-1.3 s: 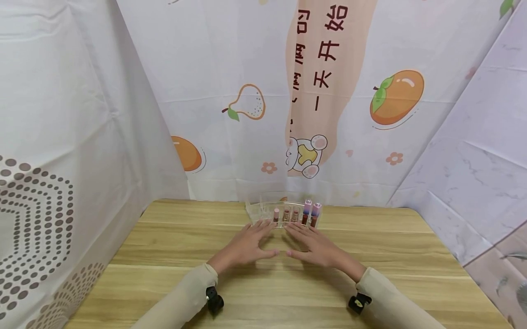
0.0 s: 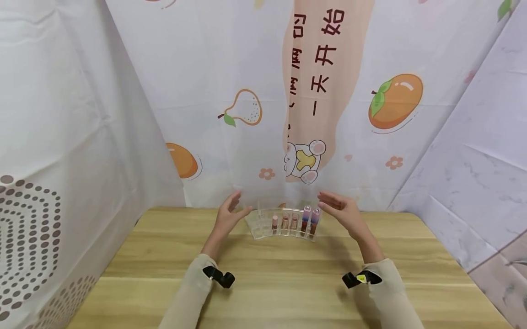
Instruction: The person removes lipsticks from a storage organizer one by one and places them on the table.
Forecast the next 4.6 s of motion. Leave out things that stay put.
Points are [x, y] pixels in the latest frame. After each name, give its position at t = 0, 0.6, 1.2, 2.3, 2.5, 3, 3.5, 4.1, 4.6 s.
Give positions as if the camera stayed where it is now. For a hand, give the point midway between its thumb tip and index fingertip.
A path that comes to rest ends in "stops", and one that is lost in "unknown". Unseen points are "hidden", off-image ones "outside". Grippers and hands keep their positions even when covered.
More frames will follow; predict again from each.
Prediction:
right hand: [319, 199] [320, 205] [319, 213] [317, 227] [315, 228] [313, 229] [313, 229] [314, 227] [313, 225]

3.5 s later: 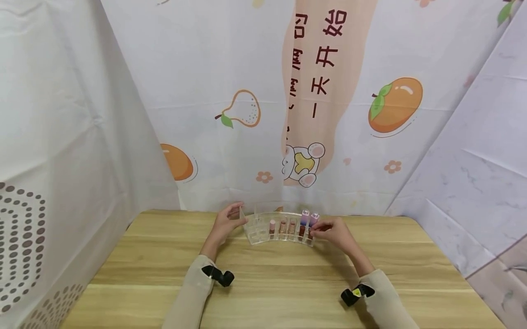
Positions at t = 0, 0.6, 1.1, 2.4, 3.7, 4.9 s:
brown lipstick: [311, 233] [311, 232] [309, 231] [271, 233] [254, 250] [248, 256]
right hand: [311, 234] [313, 232] [311, 229] [270, 230] [251, 248] [245, 255]

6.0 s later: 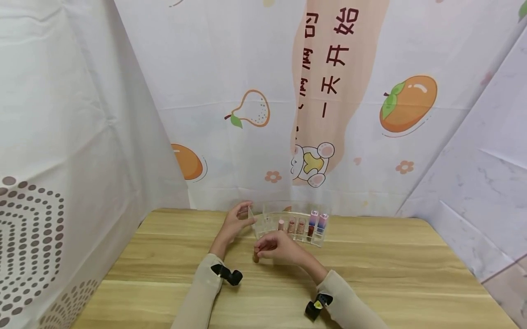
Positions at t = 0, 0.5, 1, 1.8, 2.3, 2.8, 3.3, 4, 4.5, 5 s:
right hand: [253, 255] [254, 254] [268, 236] [307, 218] [312, 226] [312, 233] stops

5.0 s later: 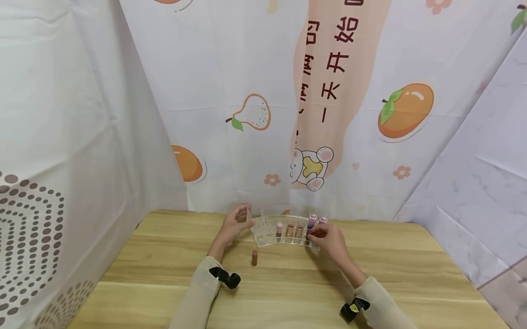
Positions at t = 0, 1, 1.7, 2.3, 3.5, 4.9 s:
dark red lipstick: [309, 236] [310, 234] [303, 228] [285, 235] [264, 252] [262, 258]
right hand: [309, 238] [311, 233] [306, 226] [286, 233] [264, 251] [259, 257]

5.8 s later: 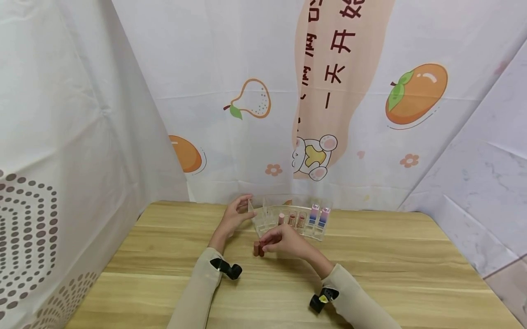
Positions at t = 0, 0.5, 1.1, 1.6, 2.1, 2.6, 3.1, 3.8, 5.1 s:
right hand: [258, 249] [258, 249] [258, 249] [263, 243] [287, 218] [301, 211] [304, 214] [303, 221] [306, 217]

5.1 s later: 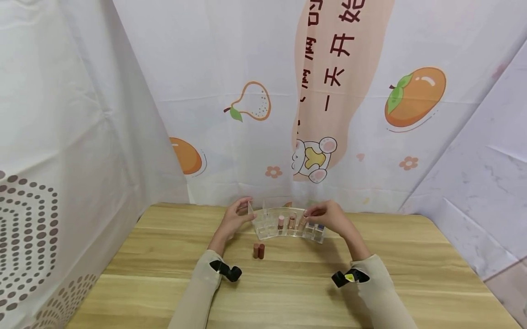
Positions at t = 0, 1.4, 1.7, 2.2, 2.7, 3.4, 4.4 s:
rose-gold lipstick: [302, 223] [300, 235] [293, 238] [282, 245] [276, 247] [271, 249] [268, 250]
right hand: [306, 219] [304, 230] [296, 234] [285, 239] [279, 242] [273, 245] [269, 247]

